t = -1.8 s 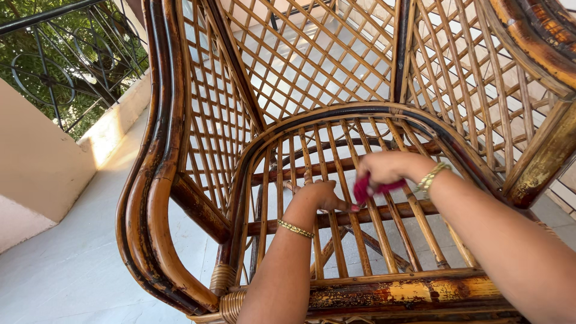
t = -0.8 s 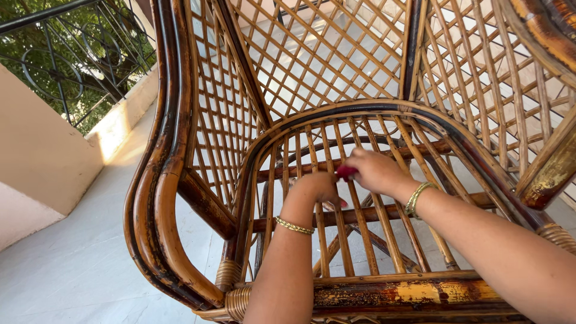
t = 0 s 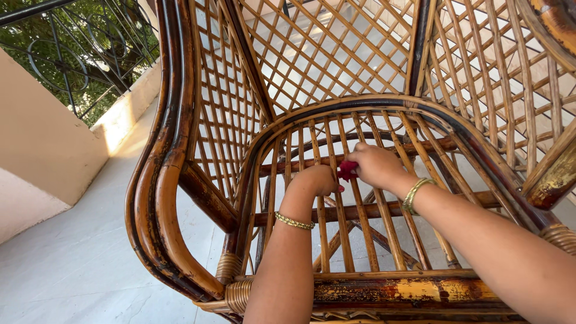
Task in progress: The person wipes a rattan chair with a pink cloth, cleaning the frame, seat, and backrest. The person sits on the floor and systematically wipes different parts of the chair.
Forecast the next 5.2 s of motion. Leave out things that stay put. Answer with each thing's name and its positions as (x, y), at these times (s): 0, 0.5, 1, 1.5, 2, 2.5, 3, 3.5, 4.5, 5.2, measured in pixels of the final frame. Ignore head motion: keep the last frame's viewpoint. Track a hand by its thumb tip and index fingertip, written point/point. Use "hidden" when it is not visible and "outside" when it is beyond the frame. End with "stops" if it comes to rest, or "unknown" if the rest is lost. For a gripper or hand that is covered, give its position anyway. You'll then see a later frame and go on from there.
pink cloth: (347, 170) (347, 177) (368, 141) (341, 165) (344, 161) (343, 166) (316, 155) (325, 183) (297, 167) (305, 181)
left hand: (343, 191)/(331, 182) (328, 189)/(330, 185) (361, 141)/(352, 139) (336, 167)/(338, 160) (337, 166)/(344, 157) (341, 170)/(344, 164) (315, 170)/(318, 156) (319, 180)/(327, 175) (292, 168)/(290, 157) (297, 179)/(295, 174)
right hand: (357, 174)/(348, 169) (355, 182)/(349, 176) (362, 138)/(359, 130) (366, 174)/(366, 156) (368, 173)/(365, 157) (368, 175)/(365, 159) stops

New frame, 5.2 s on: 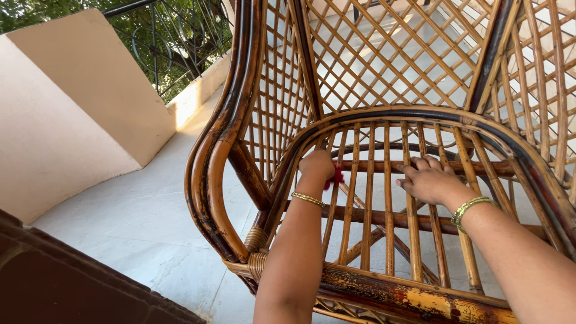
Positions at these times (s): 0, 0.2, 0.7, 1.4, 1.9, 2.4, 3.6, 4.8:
pink cloth: (334, 176) (325, 178) (327, 182) (346, 169) (336, 159) (310, 197) (309, 147) (365, 204)
left hand: (327, 173)/(325, 167) (320, 175)/(320, 172) (325, 176)/(319, 171) (340, 170)/(348, 165) (329, 164)/(336, 154) (305, 187)/(312, 181) (302, 157)/(302, 141) (349, 220)/(353, 211)

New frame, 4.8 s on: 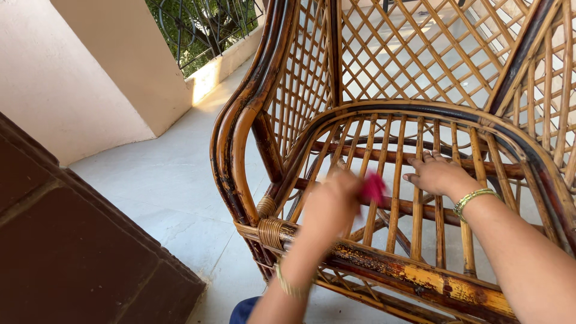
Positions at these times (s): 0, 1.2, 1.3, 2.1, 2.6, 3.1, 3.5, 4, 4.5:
pink cloth: (372, 188) (326, 263) (361, 275) outside outside (306, 268) (355, 284) (458, 323) (281, 262)
left hand: (354, 200)/(360, 193) (339, 280)/(340, 262) (373, 293)/(379, 275) outside (385, 321)/outside (375, 322)/(386, 319) (357, 309)/(367, 300) (329, 295)/(332, 282) (337, 306)/(348, 296)
right hand: (406, 177)/(410, 160) (420, 148)/(423, 138) (427, 159)/(423, 143) outside outside (305, 284)/(303, 271) (360, 290)/(356, 276) (457, 323)/(458, 313) (287, 276)/(285, 257)

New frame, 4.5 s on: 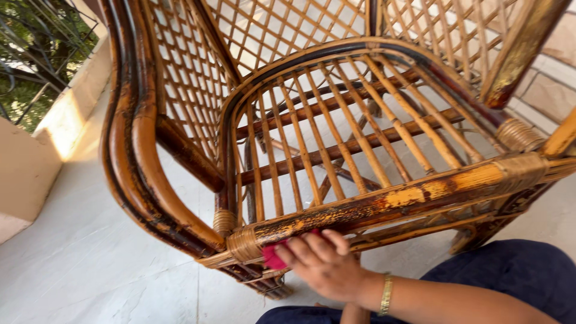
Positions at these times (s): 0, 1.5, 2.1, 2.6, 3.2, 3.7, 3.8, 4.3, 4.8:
pink cloth: (281, 254) (470, 251) (466, 251) (467, 252) (465, 250) (465, 250) (464, 249) (465, 248) (477, 243)
left hand: (348, 254)/(351, 240) (411, 240)/(412, 241) (411, 238)/(411, 239) (418, 245)/(419, 247) (420, 233)/(419, 237) (417, 231)/(417, 235) (417, 230)/(416, 235) (417, 230)/(417, 234) (412, 261)/(415, 261)
right hand: (295, 262)/(282, 246) (474, 256)/(474, 242) (474, 251)/(470, 240) (475, 251)/(470, 240) (473, 250)/(469, 237) (473, 249)/(469, 236) (473, 249)/(469, 235) (473, 248)/(469, 234) (474, 257)/(487, 236)

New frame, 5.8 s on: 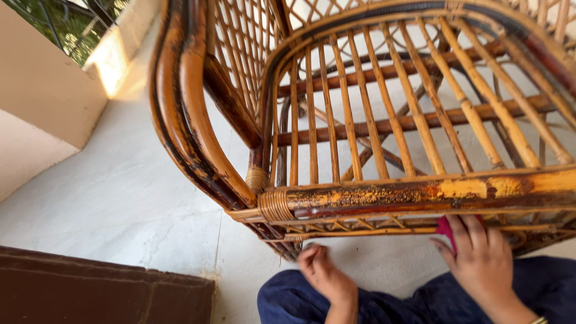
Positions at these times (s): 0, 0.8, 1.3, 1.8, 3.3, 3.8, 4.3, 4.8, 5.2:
pink cloth: (453, 227) (465, 210) (514, 152) (528, 198) (434, 268) (438, 266) (434, 277) (424, 278) (438, 262)
rattan chair: (387, 76) (386, 73) (398, 67) (427, 56) (443, 95) stops
left hand: (318, 253)/(310, 250) (246, 216)/(259, 212) (356, 245)/(352, 229) (416, 267)/(399, 247) (411, 283)/(402, 258) (409, 283)/(402, 258) (408, 279)/(400, 256) (406, 279)/(397, 255) (412, 279)/(401, 256)
right hand: (434, 241)/(452, 216) (440, 224)/(456, 200) (509, 164)/(517, 146) (505, 209)/(549, 175) (425, 287)/(426, 269) (419, 280)/(441, 270) (431, 292)/(447, 287) (433, 300)/(431, 283) (428, 277)/(442, 263)

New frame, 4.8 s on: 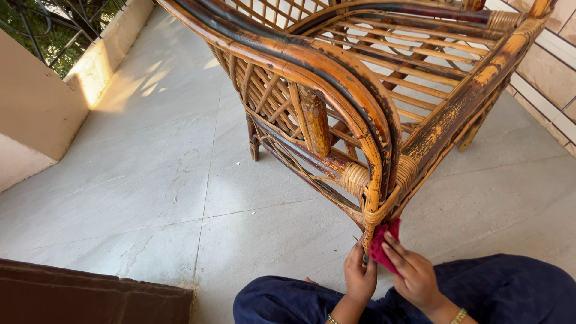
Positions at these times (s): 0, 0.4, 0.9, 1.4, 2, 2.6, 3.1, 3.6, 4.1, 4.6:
pink cloth: (384, 243) (389, 219) (385, 235) (381, 268) (401, 244) (386, 250) (385, 251) (384, 257) (387, 258) (388, 249)
right hand: (393, 264)/(388, 244) (383, 235)/(390, 216) (390, 254)/(388, 239) (390, 290)/(381, 268) (399, 253)/(410, 237) (378, 271)/(389, 243) (375, 274)/(385, 242) (383, 272)/(384, 246) (383, 272)/(391, 243) (378, 270)/(391, 245)

